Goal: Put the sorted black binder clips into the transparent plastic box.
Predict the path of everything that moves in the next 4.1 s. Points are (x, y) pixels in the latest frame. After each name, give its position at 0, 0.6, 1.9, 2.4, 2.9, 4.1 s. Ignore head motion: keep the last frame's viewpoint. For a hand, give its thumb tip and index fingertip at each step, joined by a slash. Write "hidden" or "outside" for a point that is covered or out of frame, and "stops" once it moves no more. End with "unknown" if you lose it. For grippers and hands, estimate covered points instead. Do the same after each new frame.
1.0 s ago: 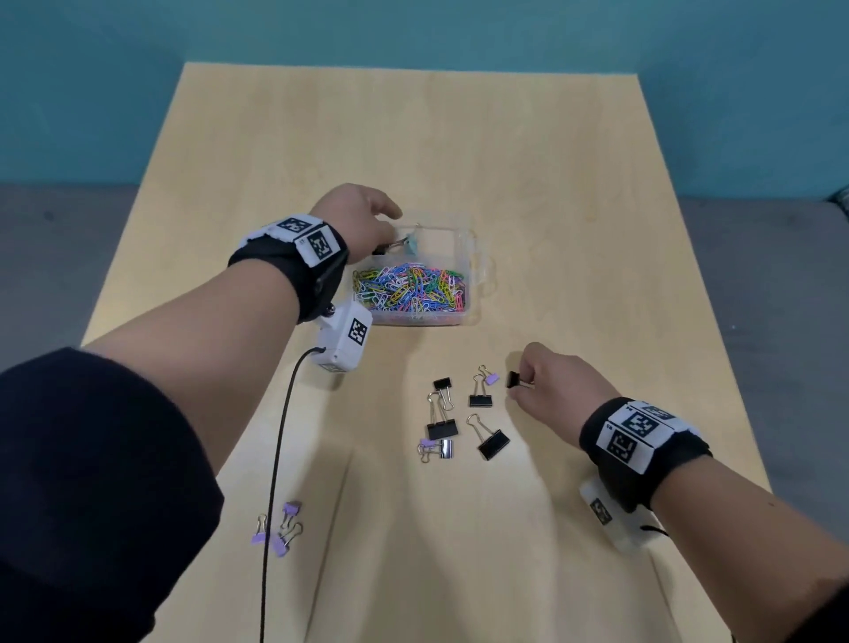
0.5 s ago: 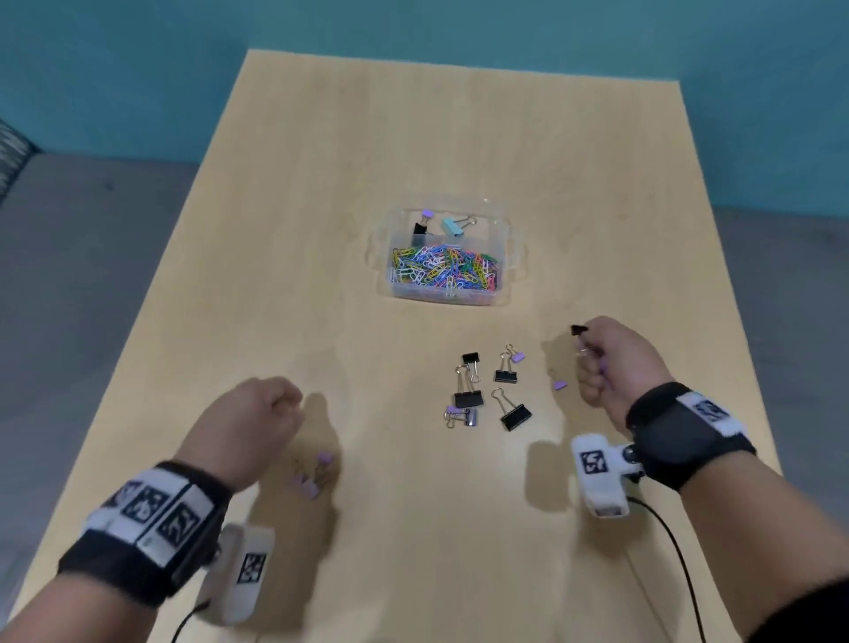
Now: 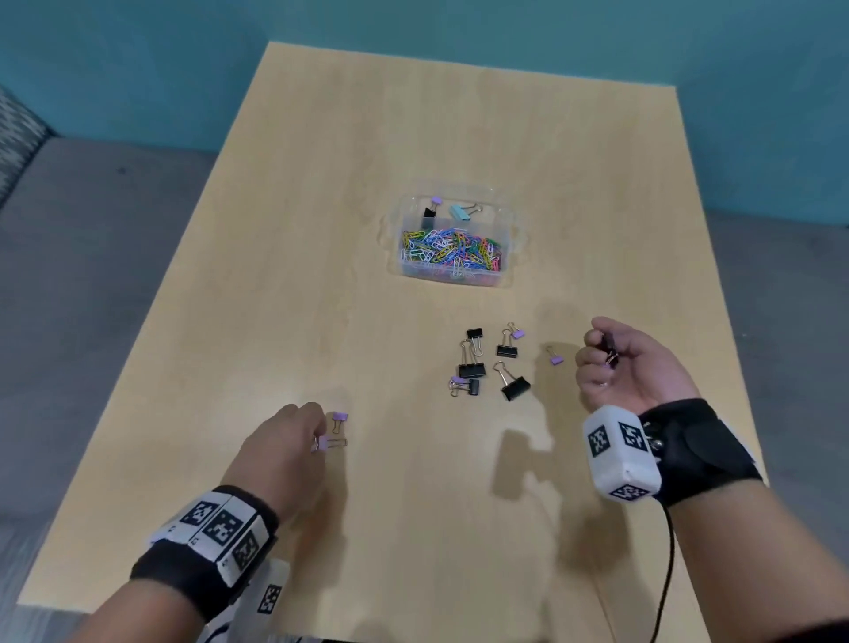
small black binder clip: (609, 350) hidden (620, 307) (517, 208) (453, 198) (453, 198)
left hand: (308, 444)/(316, 443) (291, 441)/(309, 426) (315, 388)/(322, 400) (346, 419)/(351, 414) (375, 365)/(373, 354) (471, 386)/(470, 366)
right hand: (598, 340)/(593, 328) (539, 360)/(561, 357) (601, 297)/(583, 287) (504, 179)/(503, 187) (505, 268)/(508, 276) (501, 399)/(512, 387)

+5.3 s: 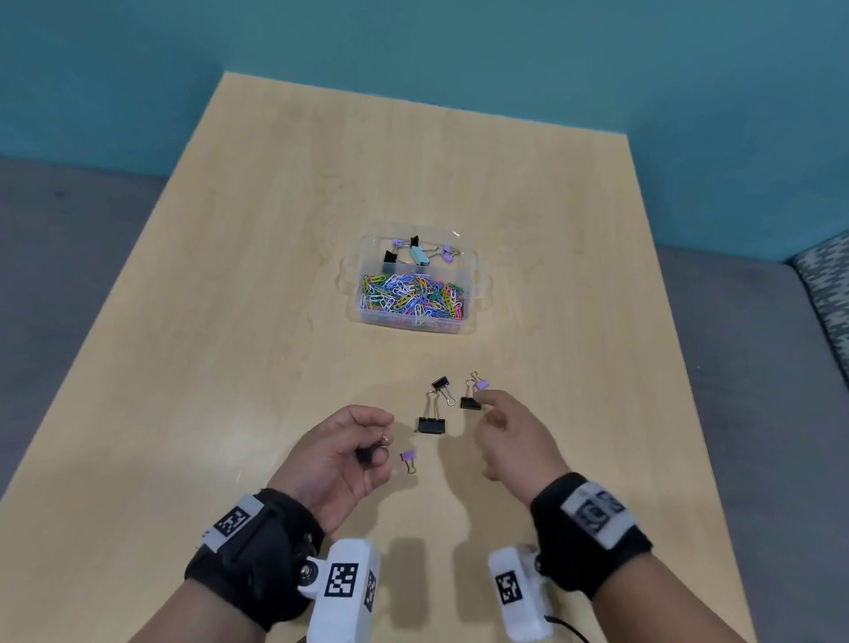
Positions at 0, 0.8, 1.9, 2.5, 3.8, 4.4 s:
medium black binder clip: (471, 402) (471, 402) (471, 402) (471, 402) (451, 396) hidden
left hand: (386, 435)/(393, 420) (412, 451)/(397, 448) (415, 232)/(411, 230) (468, 428)/(434, 403) (413, 273)/(416, 280) (360, 310)/(367, 301)
right hand: (482, 429)/(473, 403) (484, 382)/(468, 364) (507, 382)/(480, 368) (505, 340)/(500, 334) (465, 407)/(464, 393) (469, 268)/(478, 271)

